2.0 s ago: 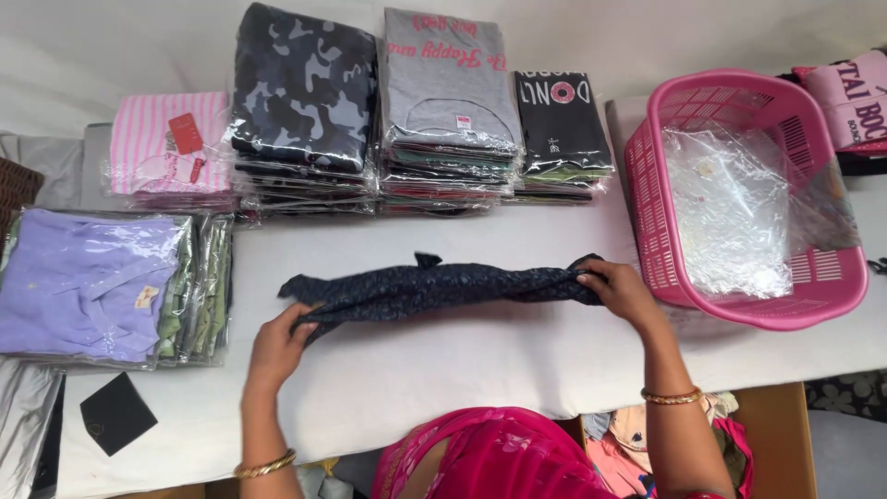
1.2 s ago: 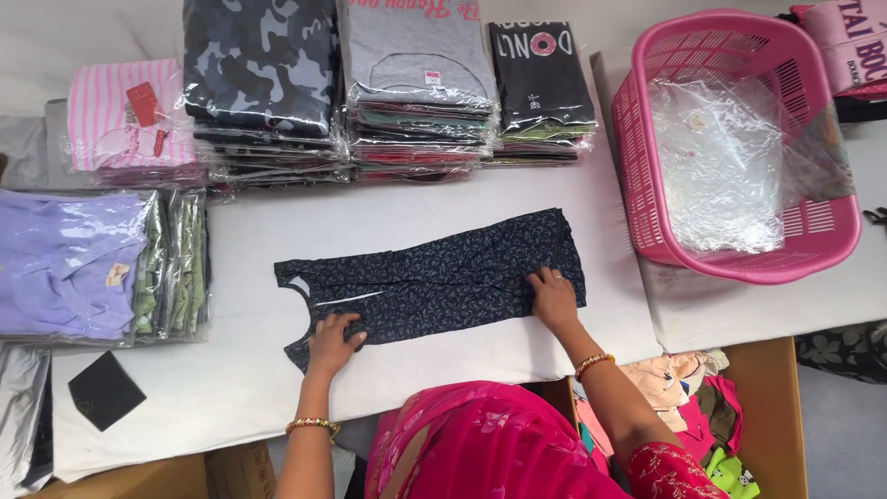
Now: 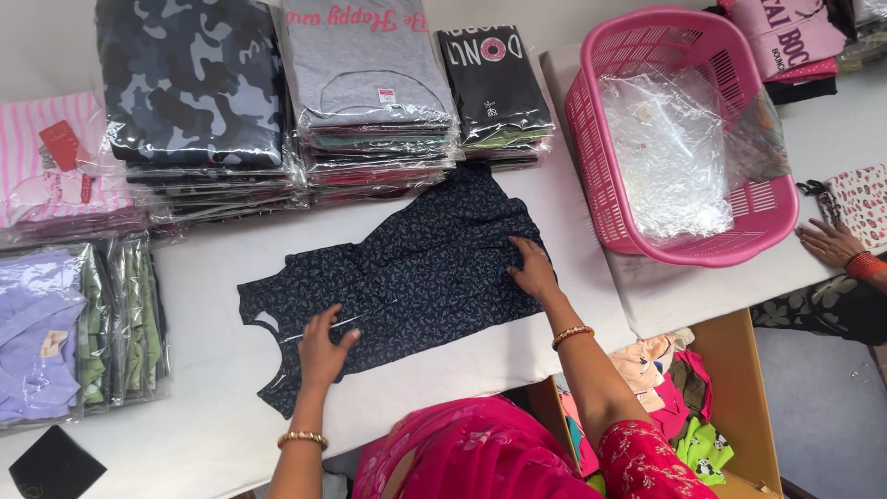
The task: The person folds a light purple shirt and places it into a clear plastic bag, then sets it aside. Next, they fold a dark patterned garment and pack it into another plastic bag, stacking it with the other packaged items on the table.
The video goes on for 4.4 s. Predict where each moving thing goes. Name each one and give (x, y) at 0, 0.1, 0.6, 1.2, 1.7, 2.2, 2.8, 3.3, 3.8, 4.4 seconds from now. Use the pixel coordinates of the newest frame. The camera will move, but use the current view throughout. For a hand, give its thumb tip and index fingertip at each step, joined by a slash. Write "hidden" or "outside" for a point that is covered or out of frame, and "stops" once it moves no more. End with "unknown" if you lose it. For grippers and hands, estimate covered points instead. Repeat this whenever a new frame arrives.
dark navy patterned dress: (413, 284) (411, 285) (434, 279) (430, 288) (420, 302) (424, 310) (431, 311) (422, 304) (415, 308) (425, 322)
left hand: (357, 335)/(336, 306) (363, 365)/(340, 330) (316, 376)/(316, 362) (292, 393)/(280, 391) (304, 395)/(288, 379) (425, 386)/(431, 352) (473, 390)/(482, 359) (351, 352)/(344, 324) (304, 325)/(294, 307) (292, 336)/(294, 329)
right hand: (507, 267)/(507, 236) (509, 275)/(517, 232) (559, 292)/(564, 291) (570, 315)/(575, 315) (560, 311)/(554, 296) (542, 270)/(541, 266) (558, 291)/(557, 289) (533, 254)/(525, 248) (466, 198)/(448, 190) (553, 287)/(548, 272)

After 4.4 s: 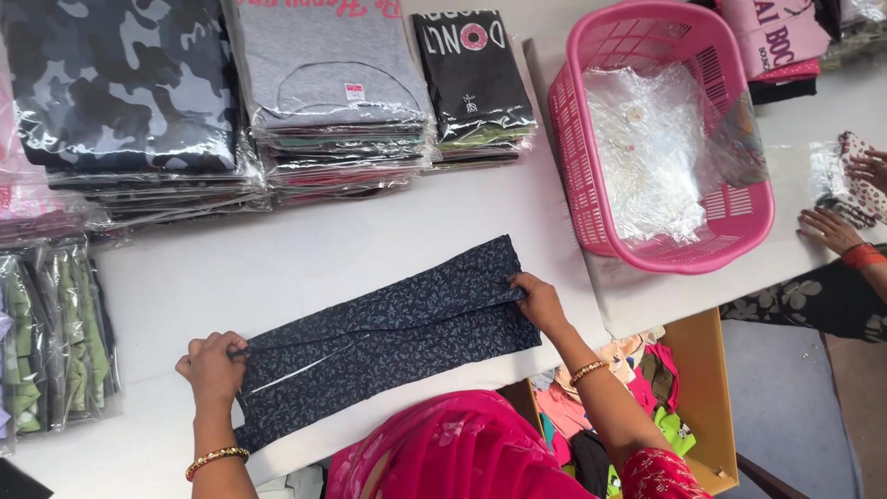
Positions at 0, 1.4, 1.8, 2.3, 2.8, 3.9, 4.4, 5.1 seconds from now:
dark navy patterned dress: (388, 340) (382, 349) (391, 340) (388, 348) (399, 341) (386, 338) (383, 347) (455, 308)
left hand: (244, 360)/(246, 352) (376, 364)/(371, 335) (337, 391)/(320, 360) (232, 404)/(211, 392) (229, 361)/(224, 359) (283, 419)/(282, 421) (336, 398)/(328, 394) (517, 359)/(512, 317)
right hand: (519, 298)/(514, 284) (476, 308)/(481, 284) (488, 318)/(491, 282) (495, 278)/(499, 252) (509, 266)/(512, 256) (250, 358)/(228, 337) (292, 320)/(271, 317) (525, 259)/(511, 236)

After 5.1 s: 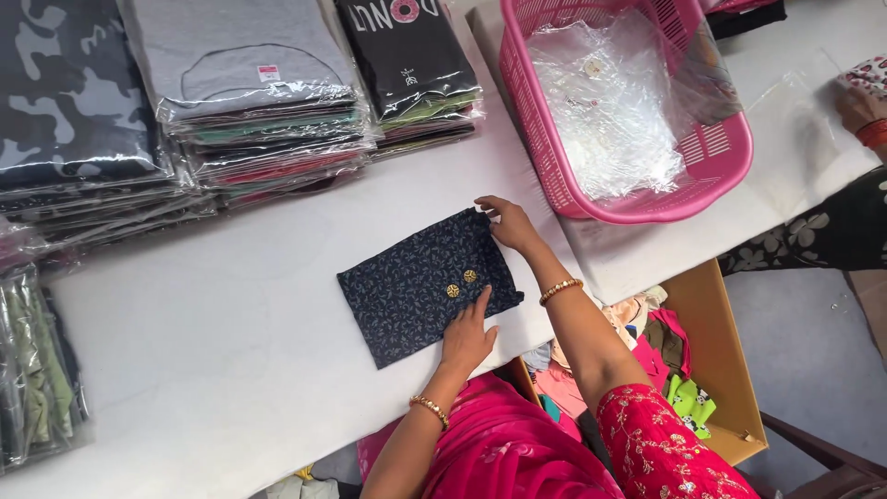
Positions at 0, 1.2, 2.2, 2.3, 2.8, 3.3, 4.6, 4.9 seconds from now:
dark navy patterned dress: (427, 287) (444, 287) (368, 281) (369, 284) (366, 290) (363, 291) (359, 286) (367, 289)
left hand: (496, 329)/(486, 288) (392, 289)/(350, 274) (288, 312)/(279, 303) (292, 313)/(287, 304) (276, 289)/(289, 288) (281, 281)/(295, 287) (275, 285)/(247, 291) (302, 287)/(281, 291)
right hand: (493, 227)/(476, 206) (490, 263)/(489, 230) (403, 243)/(398, 232) (376, 227)/(372, 220) (322, 205)/(333, 207) (314, 212)/(327, 214) (337, 203)/(343, 190) (331, 214)/(337, 202)

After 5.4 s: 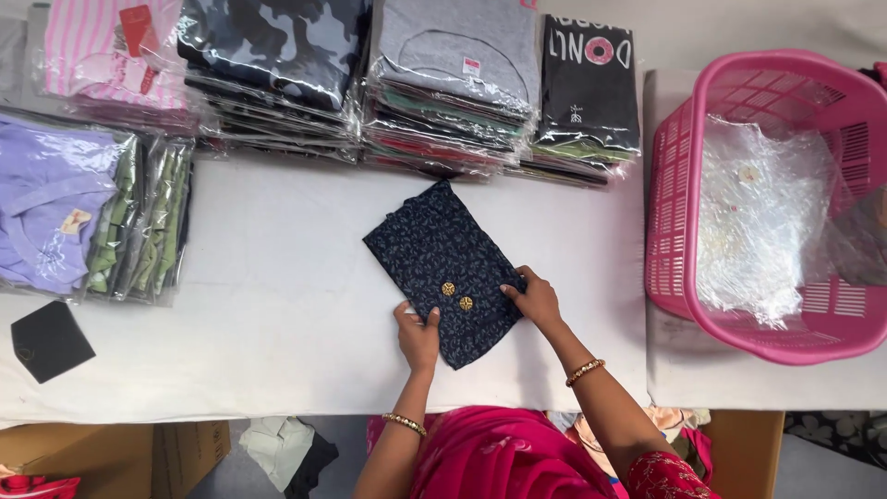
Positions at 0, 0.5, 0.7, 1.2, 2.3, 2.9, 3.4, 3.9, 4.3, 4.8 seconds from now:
dark navy patterned dress: (445, 273) (445, 293) (447, 316) (450, 327) (440, 313) (447, 321) (434, 286) stops
left hand: (436, 312)/(403, 302) (432, 348)/(396, 322) (422, 376)/(401, 343) (442, 291)/(428, 262) (420, 369)/(405, 353) (387, 252)/(394, 249) (432, 389)/(435, 380) (453, 359)/(442, 346) (436, 348)/(455, 347) (469, 346)/(472, 344)
right hand: (502, 288)/(517, 274) (504, 322)/(501, 317) (511, 351)/(516, 329) (441, 287)/(438, 253) (493, 343)/(505, 323) (479, 232)/(472, 231) (523, 359)/(517, 353) (459, 360)/(476, 322) (450, 369)/(476, 317) (490, 335)/(494, 329)

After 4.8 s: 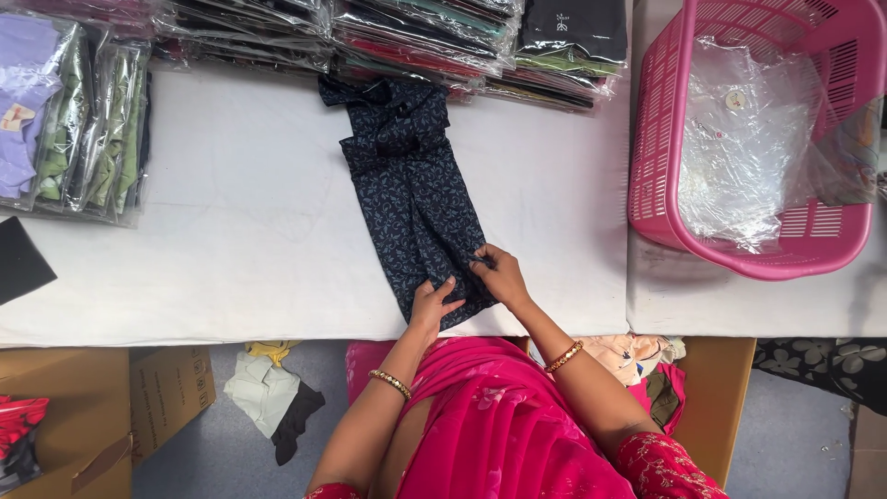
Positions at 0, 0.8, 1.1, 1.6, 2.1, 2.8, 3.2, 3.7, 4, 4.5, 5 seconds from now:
dark navy patterned dress: (416, 211) (414, 213) (416, 216) (408, 196) (407, 185) (435, 212) (446, 218) (423, 208) (434, 203) (470, 213) (488, 249)
left hand: (451, 278)/(454, 278) (383, 332)/(401, 300) (413, 340)/(423, 321) (393, 260)/(387, 261) (416, 289)/(437, 257) (478, 313)/(501, 287) (400, 237)/(405, 224) (355, 121)/(323, 105) (358, 141)/(357, 137) (418, 251)/(431, 233) (484, 314)/(490, 311)
right hand: (472, 265)/(476, 260) (513, 282)/(493, 273) (501, 292)/(480, 282) (472, 243)/(482, 241) (473, 261)/(463, 242) (531, 294)/(520, 284) (513, 258)/(497, 243) (417, 126)/(399, 109) (431, 108)/(420, 81) (495, 155)/(491, 148) (567, 273)/(554, 265)

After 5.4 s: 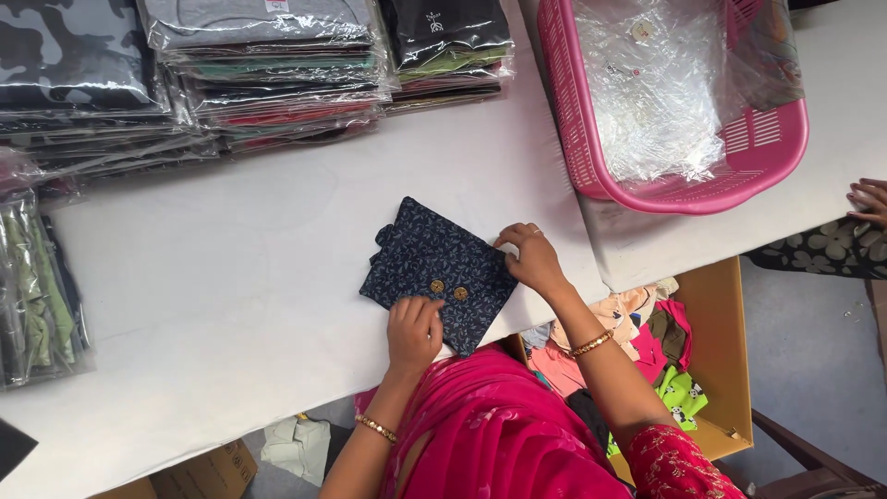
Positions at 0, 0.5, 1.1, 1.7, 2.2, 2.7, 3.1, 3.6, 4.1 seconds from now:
dark navy patterned dress: (438, 273) (435, 279) (405, 272) (385, 258) (379, 262) stops
left hand: (434, 312)/(440, 301) (397, 283)/(388, 255) (341, 262)/(337, 257) (382, 319)/(358, 309) (369, 273)/(365, 250) (357, 232)/(336, 205) (358, 233)/(336, 206) (420, 359)/(414, 321) (346, 329)/(326, 305)
right hand: (515, 262)/(499, 254) (458, 265)/(453, 231) (448, 266)/(448, 262) (443, 258)/(447, 241) (386, 246)/(376, 211) (356, 226)/(345, 192) (357, 228)/(346, 196) (457, 268)/(448, 255) (581, 99)/(576, 98)

